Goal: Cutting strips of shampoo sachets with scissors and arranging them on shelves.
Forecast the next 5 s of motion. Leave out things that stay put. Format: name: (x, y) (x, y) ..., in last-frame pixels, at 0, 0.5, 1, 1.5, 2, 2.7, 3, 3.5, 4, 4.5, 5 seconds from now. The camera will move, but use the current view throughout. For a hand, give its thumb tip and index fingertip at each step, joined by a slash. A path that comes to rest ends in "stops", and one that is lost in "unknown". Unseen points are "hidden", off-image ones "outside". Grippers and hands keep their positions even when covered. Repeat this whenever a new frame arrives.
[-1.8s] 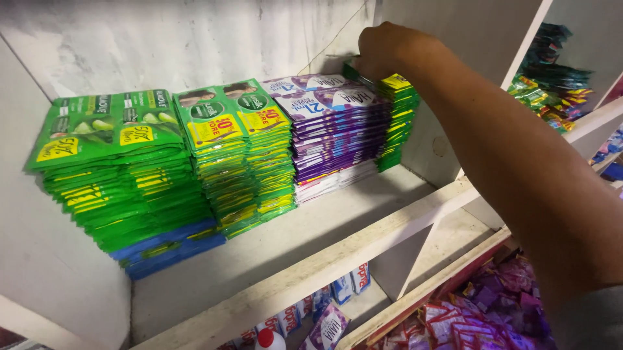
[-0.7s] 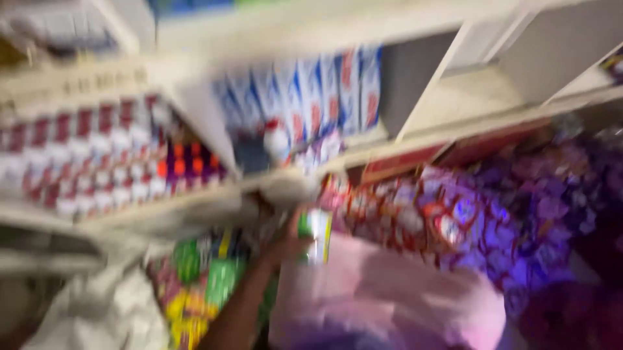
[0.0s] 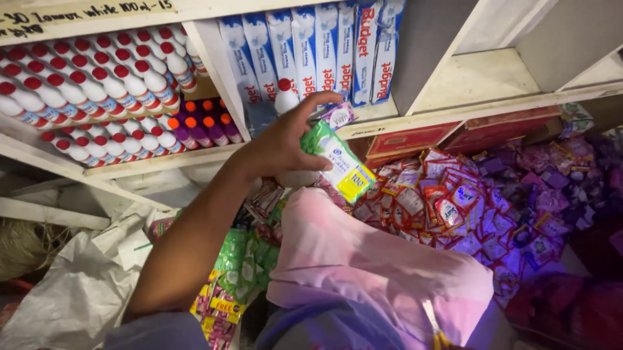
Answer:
green Head & Shoulders sachet strip: (338, 162) (365, 168) (381, 200) (411, 179) (415, 187) (411, 187) (415, 189) (420, 195) (416, 194) (415, 199) (415, 204)
yellow-handled scissors: hidden (417, 297) (412, 319) (425, 300) (426, 295) (419, 293) (421, 294) (424, 295) (421, 294) stops
left hand: (328, 167)/(339, 111) (346, 141)/(366, 135) (366, 193)/(380, 183) (395, 196)/(408, 163) (398, 203)/(413, 176) (395, 205)/(411, 177) (396, 217)/(413, 194) (398, 228)/(412, 202) (401, 229)/(416, 209) (403, 231)/(418, 200) (401, 236)/(418, 206)

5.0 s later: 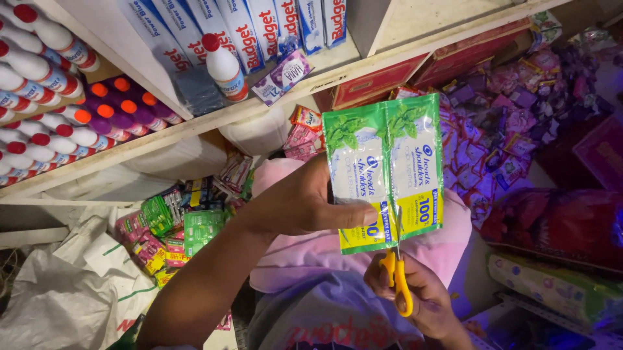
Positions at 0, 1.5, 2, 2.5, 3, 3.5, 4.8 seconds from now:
green Head & Shoulders sachet strip: (384, 173) (383, 187) (382, 190) (387, 197) (384, 199) (387, 201) (393, 217)
yellow-handled scissors: (397, 266) (394, 270) (395, 273) (399, 277) (397, 278) (398, 274) (400, 288)
left hand: (371, 218)/(388, 173) (370, 233)/(388, 180) (366, 240)/(388, 198) (367, 247)/(389, 199) (366, 250)/(387, 203) (377, 226)/(394, 182) (378, 250)/(400, 203)
right hand: (403, 305)/(385, 287) (403, 302)/(386, 291) (403, 302)/(385, 291) (406, 302)/(382, 292) (406, 299)/(376, 283) (406, 301)/(374, 279) (408, 297)/(376, 266)

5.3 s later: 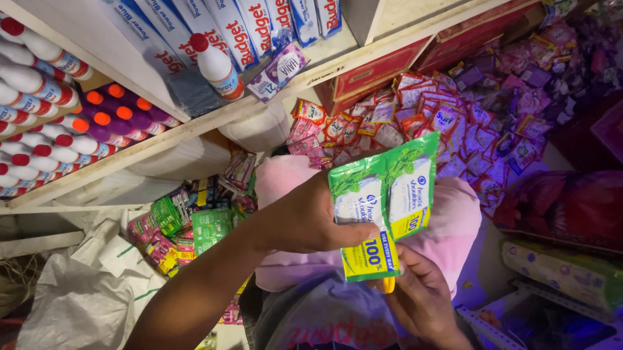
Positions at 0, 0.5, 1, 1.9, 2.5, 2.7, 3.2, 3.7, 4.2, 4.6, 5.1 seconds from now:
green Head & Shoulders sachet strip: (382, 206) (383, 208) (382, 207) (382, 217) (385, 217) (384, 216) (385, 216) (385, 215) (386, 218) (387, 219) (388, 225)
yellow-handled scissors: (389, 283) (380, 286) (373, 282) (377, 299) (394, 271) (398, 273) (399, 282) (398, 278) (399, 270) (398, 263) (397, 258)
left hand: (372, 237)/(389, 198) (373, 237)/(396, 176) (372, 235)/(389, 195) (372, 248)/(383, 219) (374, 249)/(391, 214) (375, 249)/(393, 207) (376, 251)/(394, 206) (375, 248)/(393, 201) (375, 249)/(393, 210) (374, 250)/(393, 212) (374, 255)/(392, 219)
right hand: (404, 271)/(382, 250) (385, 283)/(370, 257) (378, 283)/(387, 252) (376, 299)/(373, 273) (401, 295)/(376, 256) (406, 292)/(379, 247) (400, 283)/(377, 257) (401, 278)/(376, 254) (403, 276)/(376, 253) (405, 274)/(376, 251) (405, 271)/(379, 247)

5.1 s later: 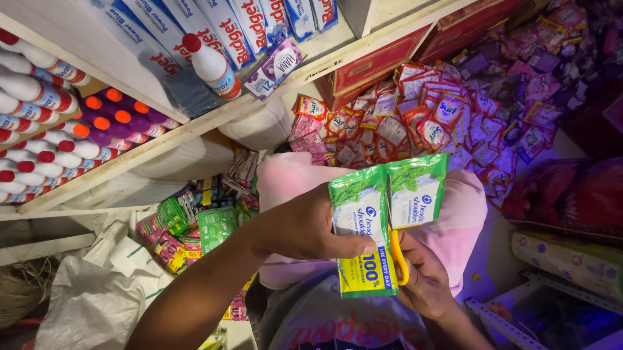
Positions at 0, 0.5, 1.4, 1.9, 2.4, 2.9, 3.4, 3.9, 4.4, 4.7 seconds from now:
green Head & Shoulders sachet strip: (383, 220) (381, 213) (363, 230) (358, 240) (363, 236) (362, 244) (361, 247) (363, 252) stops
left hand: (369, 251)/(387, 214) (361, 259)/(382, 212) (369, 208)/(375, 189) (370, 212)/(358, 190) (368, 210)/(364, 192) (370, 209)/(359, 194) (369, 209)/(355, 196) (373, 214)/(359, 202) stops
right hand: (405, 265)/(378, 241) (410, 269)/(383, 247) (419, 287)/(386, 253) (422, 287)/(388, 247) (426, 290)/(391, 246) (420, 294)/(385, 261) (412, 294)/(382, 264) (413, 298)/(372, 265) (415, 296)/(375, 254) (411, 293)/(377, 273)

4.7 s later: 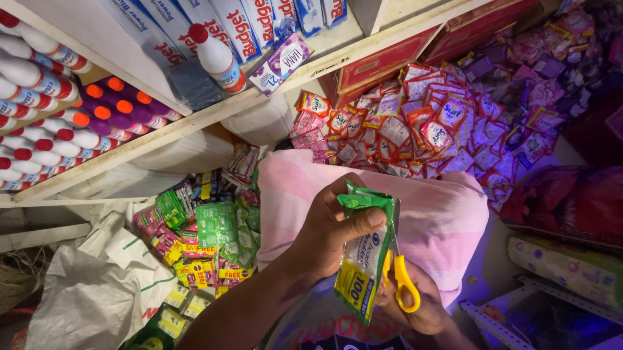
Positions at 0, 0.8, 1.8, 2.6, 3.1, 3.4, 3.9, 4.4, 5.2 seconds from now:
green Head & Shoulders sachet strip: (364, 255) (363, 256) (361, 256) (314, 206) (275, 202) (261, 190) (297, 149) (330, 171) (299, 195)
yellow-handled scissors: (397, 261) (396, 259) (395, 254) (383, 167) (344, 35) (327, 41) (332, 34) stops
left hand: (379, 217)/(367, 206) (380, 222)/(368, 209) (378, 223)/(366, 213) (316, 177)/(317, 169) (267, 183)/(266, 179) (249, 171)/(254, 163) (277, 120)/(286, 106) (324, 136)/(330, 122) (298, 145)/(322, 150)
right hand: (411, 296)/(377, 274) (410, 297)/(378, 277) (411, 291)/(381, 271) (387, 191)/(382, 187) (349, 43)/(357, 41) (335, 38)/(342, 34) (324, 179)/(322, 176) (359, 200)/(354, 184) (445, 184)/(439, 176)

